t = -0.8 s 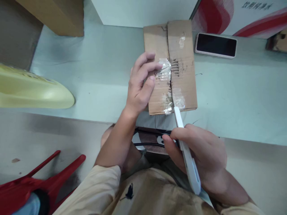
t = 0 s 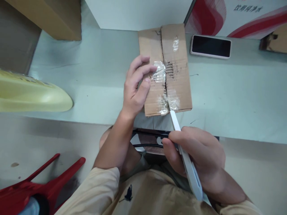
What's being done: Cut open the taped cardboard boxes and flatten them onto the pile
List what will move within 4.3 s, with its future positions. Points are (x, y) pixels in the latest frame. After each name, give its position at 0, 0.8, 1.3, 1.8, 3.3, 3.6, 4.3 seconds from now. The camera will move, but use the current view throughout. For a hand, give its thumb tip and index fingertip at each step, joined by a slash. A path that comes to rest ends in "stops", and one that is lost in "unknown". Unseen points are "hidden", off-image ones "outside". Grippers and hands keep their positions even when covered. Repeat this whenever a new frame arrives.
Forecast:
brown cardboard box with clear tape: (165, 70) (166, 70) (166, 70) (166, 71) (171, 62) (173, 64) (172, 65)
white utility knife: (185, 152) (192, 162) (199, 167) (206, 169) hidden hidden (188, 140)
left hand: (150, 83)/(155, 71) (150, 83)/(155, 72) (151, 83)/(155, 71) (151, 82)/(154, 71) (167, 103)/(171, 95) (163, 98)/(167, 93) (159, 93)/(169, 96)
right hand: (167, 136)/(172, 149) (173, 141)/(178, 159) (180, 147)/(185, 163) (186, 152)/(189, 163) unknown

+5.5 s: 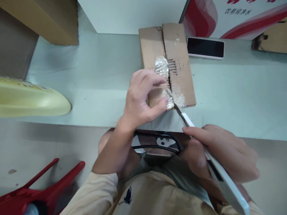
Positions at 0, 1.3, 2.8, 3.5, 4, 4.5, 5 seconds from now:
brown cardboard box with clear tape: (167, 67) (169, 65) (150, 50) (148, 50) (162, 49) (183, 53) (192, 63)
white utility knife: (211, 160) hidden (212, 105) (184, 97) (181, 96) hidden hidden
left hand: (166, 99)/(166, 85) (177, 111)/(175, 84) (131, 82)/(127, 58) (129, 79)/(119, 61) (142, 81)/(133, 59) (158, 86)/(156, 61) (168, 98)/(178, 72)

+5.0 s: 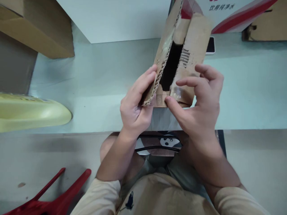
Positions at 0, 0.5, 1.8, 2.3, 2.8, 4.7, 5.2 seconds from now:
brown cardboard box with clear tape: (175, 63) (186, 59) (145, 56) (173, 107) (167, 115) (161, 105) (142, 77)
left hand: (157, 98)/(160, 73) (160, 96)/(159, 74) (103, 69)/(105, 73) (126, 77)/(130, 82) (137, 81)/(138, 89) (120, 86)/(136, 86) (75, 74)/(94, 70)
right hand: (166, 97)/(176, 86) (214, 88)/(217, 85) (234, 83)/(226, 85) unknown

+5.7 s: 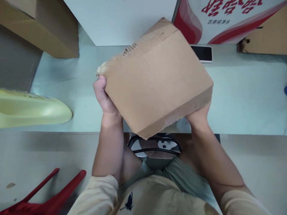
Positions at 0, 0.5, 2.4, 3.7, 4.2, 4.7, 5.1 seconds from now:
brown cardboard box with clear tape: (155, 79) (147, 76) (152, 85) (138, 86) (158, 96) (224, 6) outside
left hand: (99, 75)/(119, 64) (91, 76)/(108, 68) (89, 80)/(112, 83) (72, 78)/(102, 66) unknown
right hand: (184, 93)/(189, 85) (182, 99)/(197, 80) (143, 136)/(147, 127) (193, 88)/(191, 88) (208, 103)/(197, 100) (249, 91)/(220, 98) outside

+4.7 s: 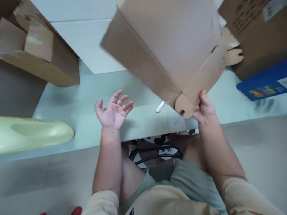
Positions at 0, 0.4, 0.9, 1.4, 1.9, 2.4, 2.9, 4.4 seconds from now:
brown cardboard box with clear tape: (173, 51) (272, 35) (245, 46) (226, 53) (211, 58) stops
narrow brown taped cardboard box: (43, 57) (43, 57) (43, 57) (43, 57) (43, 57) (59, 64) (119, 100) (140, 100)
left hand: (98, 95)/(119, 92) (110, 94)/(125, 99) (122, 92)/(132, 97) (117, 92)/(128, 98) (70, 108)/(88, 111) (60, 113)/(69, 116) (18, 136)/(38, 128) (112, 96)/(115, 97)
right hand: (205, 91)/(193, 98) (269, 70)/(266, 75) unknown

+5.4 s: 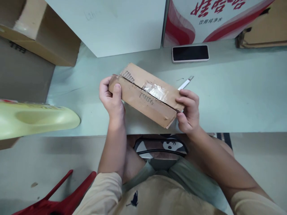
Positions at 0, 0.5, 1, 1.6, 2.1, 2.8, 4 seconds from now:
narrow brown taped cardboard box: (147, 97) (151, 95) (150, 92) (141, 76) (154, 77) (153, 95) (150, 95)
left hand: (118, 85)/(113, 79) (129, 90)/(136, 87) (119, 90)/(128, 86) (93, 85)/(101, 82) (116, 87)/(135, 95) (120, 85)/(125, 91) (95, 104)/(124, 94)

